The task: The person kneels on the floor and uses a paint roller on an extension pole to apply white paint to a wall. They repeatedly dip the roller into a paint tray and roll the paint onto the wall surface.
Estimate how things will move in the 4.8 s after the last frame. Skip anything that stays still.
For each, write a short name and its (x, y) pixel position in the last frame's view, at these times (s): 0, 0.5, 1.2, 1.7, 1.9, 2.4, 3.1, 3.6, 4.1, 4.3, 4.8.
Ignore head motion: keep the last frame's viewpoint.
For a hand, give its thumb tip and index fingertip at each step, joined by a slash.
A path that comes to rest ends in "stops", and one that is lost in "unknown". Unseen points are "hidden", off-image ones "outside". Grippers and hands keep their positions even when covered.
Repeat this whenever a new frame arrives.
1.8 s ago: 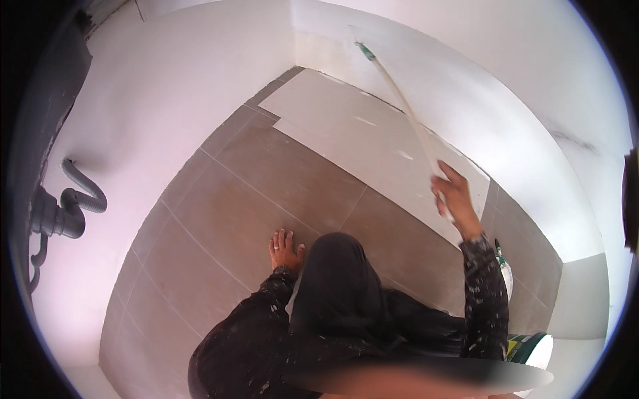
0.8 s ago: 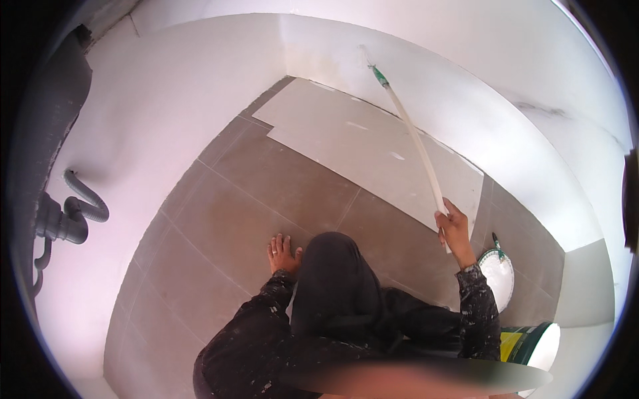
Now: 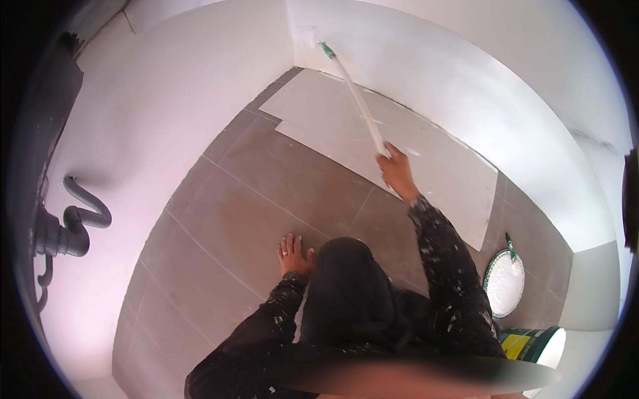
paint roller on white extension pole: (362, 105) (435, 153) (333, 96) (338, 95) (394, 130) (322, 78) (472, 158) (339, 87) (448, 164) (498, 229) (502, 318)
left hand: (310, 249)/(297, 237) (310, 248)/(296, 236) (314, 250)/(299, 238) (313, 250)/(299, 237) (312, 250)/(298, 236) (313, 250)/(298, 237) (310, 249)/(296, 236) (309, 250)/(296, 237) (292, 235)/(283, 226) (309, 176)/(311, 167) (527, 237)/(527, 243)
right hand: (380, 158)/(384, 147) (448, 231)/(452, 215) (338, 140)/(347, 128) (347, 145)/(356, 134) (404, 191)/(410, 178) (329, 114)/(336, 104) (484, 234)/(486, 216) (353, 131)/(359, 122) (454, 228)/(453, 210) (479, 308)/(482, 284) outside/(460, 388)

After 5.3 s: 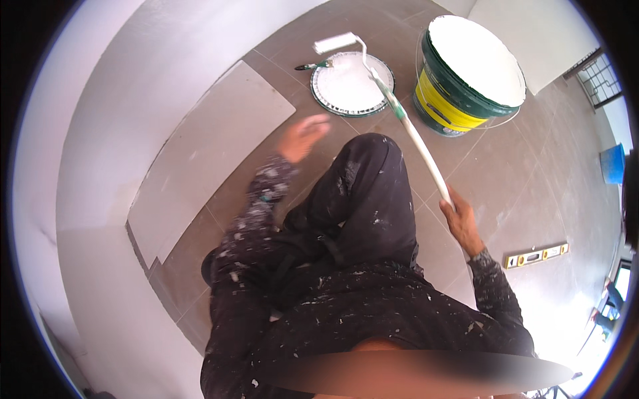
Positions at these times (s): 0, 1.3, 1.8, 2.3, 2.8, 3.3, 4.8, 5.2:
paint roller on white extension pole: (413, 135) (394, 134) (414, 166) (416, 176) (413, 175) (407, 143) (205, 209) (195, 191)
left hand: (323, 129)/(323, 121) (258, 176)/(253, 172) (255, 183)/(250, 178) (255, 186)/(249, 180) (257, 188)/(252, 182) (256, 191)/(251, 186) (149, 196)/(161, 195) (174, 203)/(176, 202)
right hand: (444, 204)/(447, 187) (429, 207)/(430, 215) (427, 207)/(431, 216) (432, 221)/(436, 232) (423, 215)/(425, 217) (429, 204)/(433, 208) (358, 227)/(354, 222) (307, 199)/(306, 192)

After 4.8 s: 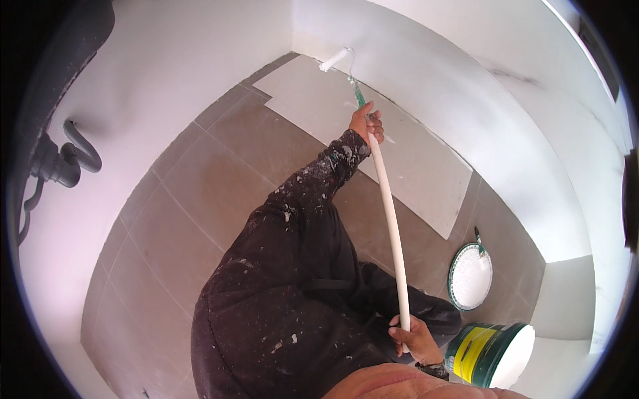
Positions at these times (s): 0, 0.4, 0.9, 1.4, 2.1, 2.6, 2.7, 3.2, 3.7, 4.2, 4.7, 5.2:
paint roller on white extension pole: (382, 175) (381, 154) (375, 121) (321, 87) (338, 95) (371, 111) (377, 114) (363, 110) (363, 104) (375, 106) (322, 88) (372, 124)
left hand: (371, 100)/(374, 115) (353, 125)/(347, 124) unknown
right hand: (390, 329)/(391, 324) (394, 274)/(397, 270) (385, 191)/(385, 189) (332, 136)/(334, 140) (345, 146)/(348, 151) (377, 170)/(378, 173) (382, 176)/(382, 180) (368, 176)/(368, 179) (372, 171)/(372, 171) (381, 176)/(383, 175) (331, 132)/(333, 134) (380, 185)/(382, 184)

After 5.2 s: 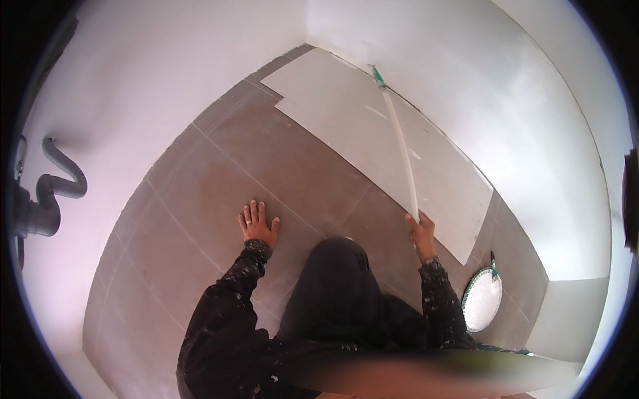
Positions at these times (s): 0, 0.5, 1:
paint roller on white extension pole: (402, 143) (353, 102) (388, 135)
right hand: (407, 214)/(408, 212) (362, 160)/(366, 158) (388, 210)/(389, 213)

